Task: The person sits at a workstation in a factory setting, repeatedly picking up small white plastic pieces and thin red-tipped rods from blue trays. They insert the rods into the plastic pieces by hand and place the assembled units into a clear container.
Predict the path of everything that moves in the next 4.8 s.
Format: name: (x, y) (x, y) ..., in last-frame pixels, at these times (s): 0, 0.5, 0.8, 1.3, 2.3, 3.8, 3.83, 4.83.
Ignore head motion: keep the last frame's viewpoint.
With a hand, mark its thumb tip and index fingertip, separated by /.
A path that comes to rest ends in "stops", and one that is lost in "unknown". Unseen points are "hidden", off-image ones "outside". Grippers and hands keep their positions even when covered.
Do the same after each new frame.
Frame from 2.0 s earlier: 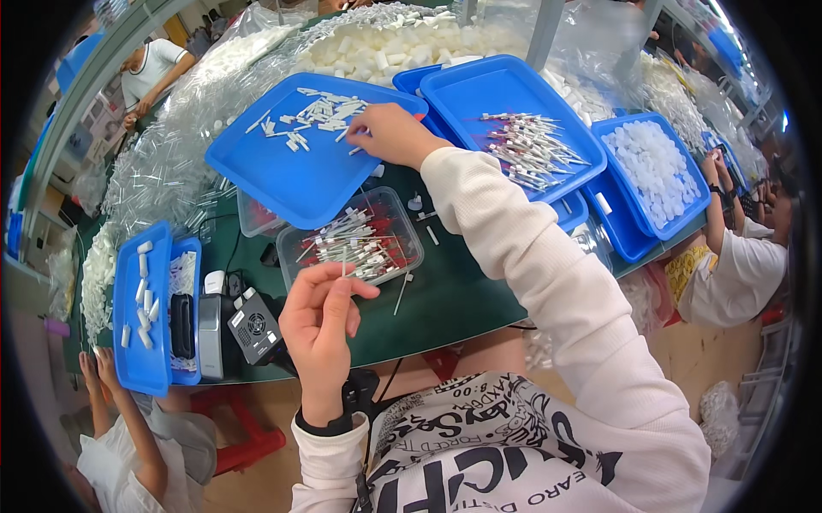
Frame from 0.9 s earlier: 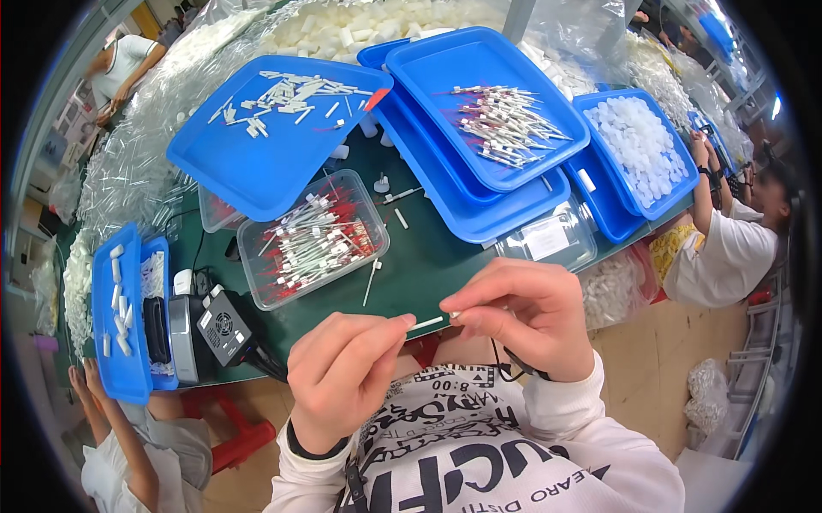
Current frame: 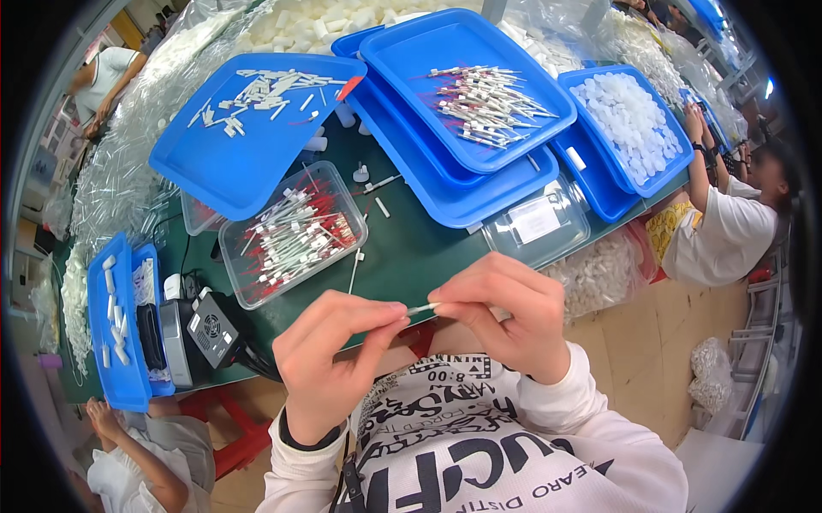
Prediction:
thin red-tipped wire with white connector: (416, 310) (419, 315) (421, 204) hidden hidden hidden hidden hidden
small white plastic sleeve: (435, 305) (428, 311) (432, 198) hidden hidden hidden hidden hidden
thin red-tipped wire with white connector: hidden hidden hidden hidden (263, 261) (403, 283) (404, 286) (422, 303)
small white plastic sleeve: hidden hidden hidden hidden hidden (435, 284) (435, 288) (426, 302)
left hand: (395, 317)/(396, 309) (398, 319)/(392, 310) (345, 275)/(317, 229) (292, 260)/(291, 247) (259, 258)/(271, 245) (379, 291)/(373, 276) (380, 293)/(374, 277) (386, 312)/(386, 300)
right hand: (441, 306)/(443, 294) (443, 309)/(444, 297) (456, 195)/(455, 188) (411, 65)/(409, 46) (321, 183)/(320, 167) (445, 288)/(445, 280) (446, 290)/(445, 281) (457, 303)/(452, 282)

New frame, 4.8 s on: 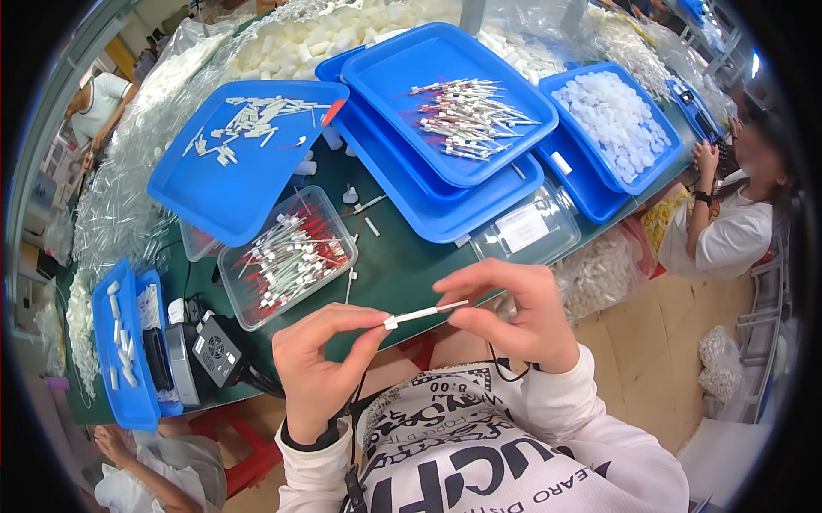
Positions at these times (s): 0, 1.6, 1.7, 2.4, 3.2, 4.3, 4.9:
thin red-tipped wire with white connector: hidden hidden hidden hidden (361, 299) (442, 304) (457, 305)
left hand: (380, 326)/(379, 314) (266, 270)/(257, 256) (266, 269)/(256, 254) (257, 272)/(257, 262) (337, 296)/(335, 287) (435, 304)/(434, 297) (440, 306)/(439, 300)
right hand: (446, 314)/(441, 294) (264, 154)/(262, 142) (262, 154)/(260, 144) (241, 131)/(241, 127) (419, 300)/(399, 295) (468, 309)/(465, 305) (472, 313)/(468, 307)

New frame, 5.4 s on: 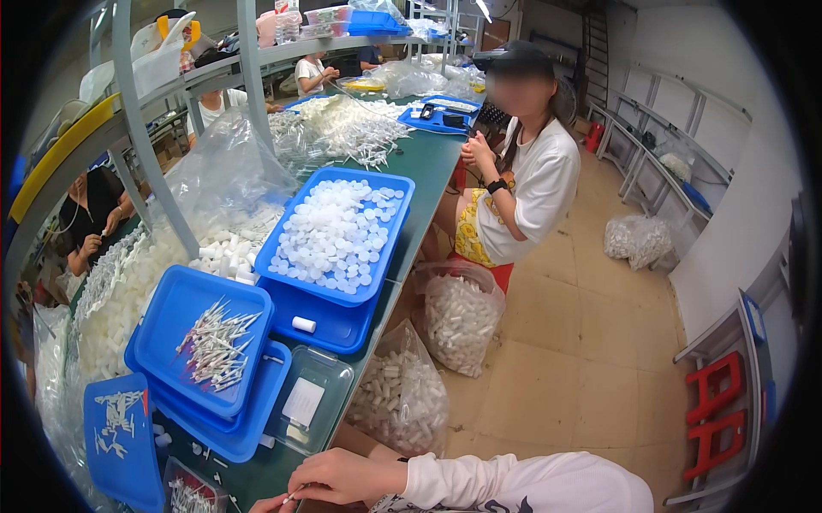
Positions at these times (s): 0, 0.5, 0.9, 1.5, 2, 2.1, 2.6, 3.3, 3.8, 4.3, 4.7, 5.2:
thin red-tipped wire with white connector: (288, 500) (278, 512) outside (205, 477) hidden hidden hidden hidden hidden hidden hidden hidden
small white plastic sleeve: (292, 496) (282, 509) outside (206, 474) hidden hidden hidden hidden hidden hidden hidden hidden
thin red-tipped wire with white connector: hidden hidden hidden hidden hidden hidden outside outside (257, 506) (255, 511) outside outside
small white plastic sleeve: hidden hidden hidden hidden hidden hidden hidden (243, 512) (263, 499) (260, 504) outside outside
left hand: (284, 501)/(284, 496) (278, 512)/(275, 506) outside (209, 512)/(193, 502) (213, 511)/(210, 509) (212, 511)/(209, 509) outside outside outside/(239, 499) outside/(242, 512) outside outside
right hand: (299, 495)/(298, 491) (292, 511)/(289, 504) outside (214, 478)/(209, 469) (166, 340)/(166, 332) (142, 379)/(139, 373) (136, 401)/(129, 393) (249, 510)/(236, 508) (266, 502)/(251, 496) (263, 504)/(258, 498) (272, 512)/(267, 508) outside

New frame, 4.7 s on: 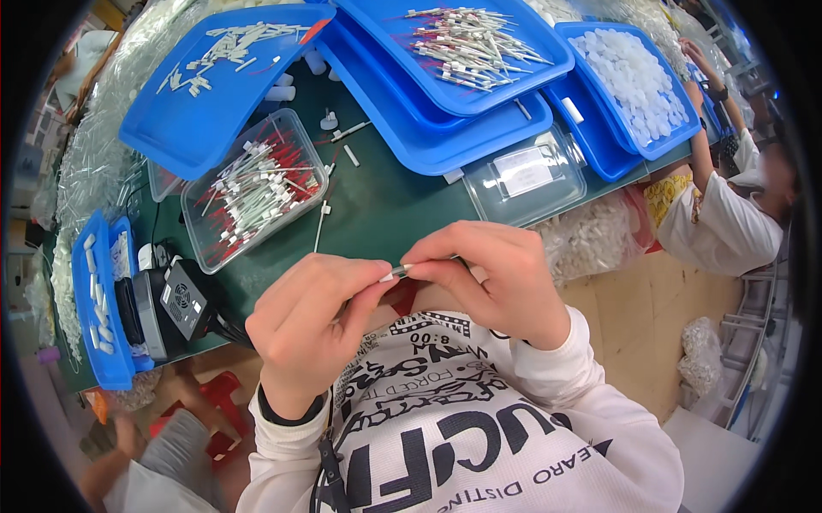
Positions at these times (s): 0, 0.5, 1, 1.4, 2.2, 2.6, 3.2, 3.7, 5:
thin red-tipped wire with white connector: (396, 273) (395, 294) (411, 294) (401, 275) hidden hidden hidden hidden hidden
small white plastic sleeve: (408, 267) (408, 293) (420, 291) (406, 273) hidden hidden hidden hidden hidden
thin red-tipped wire with white connector: hidden hidden hidden hidden hidden hidden (217, 183) (290, 234) (393, 274)
small white plastic sleeve: hidden hidden hidden hidden hidden hidden hidden (348, 236) (410, 270)
left hand: (379, 276)/(377, 264) (383, 293)/(374, 277) (382, 297)/(380, 281) (388, 280)/(383, 263) (255, 194)/(256, 187) (243, 203)/(235, 191) (217, 213)/(216, 191) (291, 246)/(286, 232) (369, 279)/(370, 267)
right hand: (418, 269)/(420, 259) (426, 297)/(415, 281) (424, 296)/(426, 262) (417, 278)/(418, 267) (320, 9)/outside (283, 42)/(283, 33) (256, 31)/(253, 23) (356, 242)/(340, 226) (420, 268)/(419, 258)

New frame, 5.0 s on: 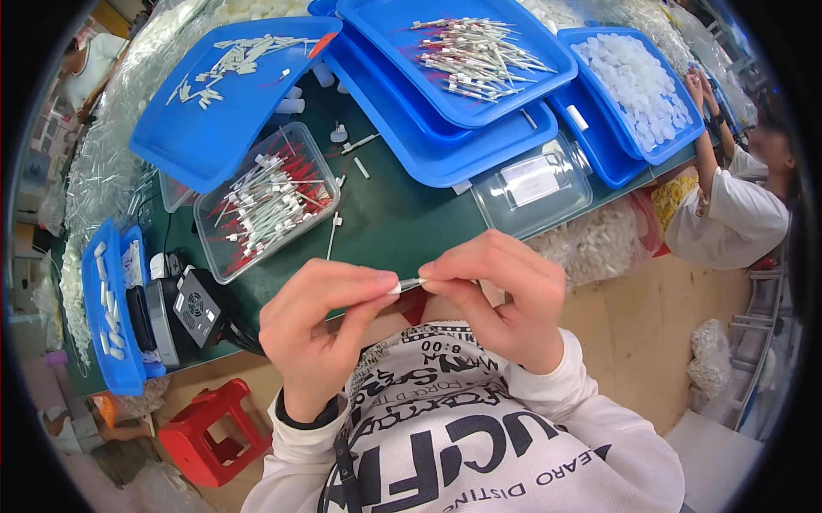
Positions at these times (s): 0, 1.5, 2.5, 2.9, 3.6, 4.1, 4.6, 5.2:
thin red-tipped wire with white connector: hidden hidden (245, 212) (276, 223) (376, 264) (366, 257) (370, 266) (382, 284)
small white plastic sleeve: hidden hidden (264, 73) (287, 107) (394, 258) (385, 249) (388, 259) (392, 282)
left hand: (382, 289)/(383, 278) (286, 219)/(281, 213) (234, 221)/(245, 188) (264, 232)/(277, 212) (354, 274)/(352, 266) (340, 269)/(336, 250) (348, 280)/(345, 283) (359, 293)/(359, 298)
right hand: (432, 278)/(431, 269) (431, 12)/(432, 2) (275, 68)/(268, 64) (261, 55)/(255, 37) (407, 259)/(393, 247) (398, 250)/(393, 235) (397, 264)/(396, 254) (404, 288)/(400, 261)

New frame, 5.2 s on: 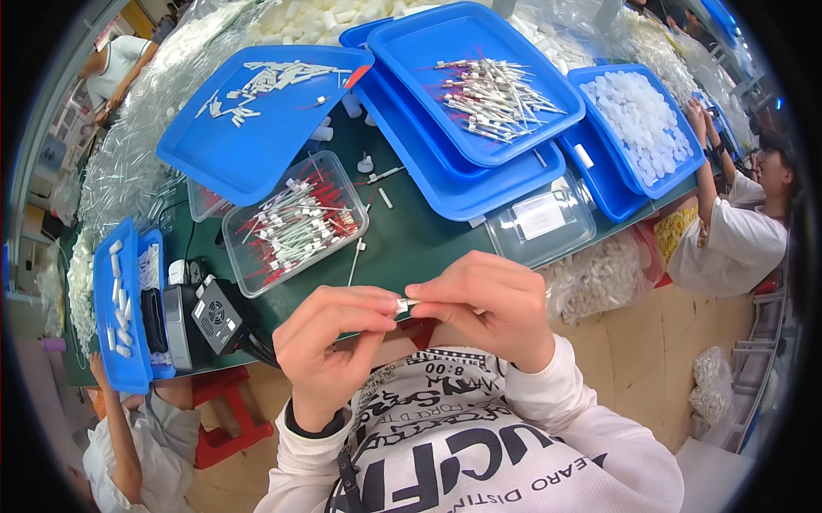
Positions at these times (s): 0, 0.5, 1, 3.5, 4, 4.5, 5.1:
small white plastic sleeve: (414, 303) (411, 285) hidden hidden hidden hidden hidden
left hand: (382, 311)/(384, 315) (380, 308)/(375, 302) (360, 313)/(344, 279) unknown
right hand: (423, 308)/(422, 284) (431, 295)/(451, 288) (382, 392)/(375, 401) unknown

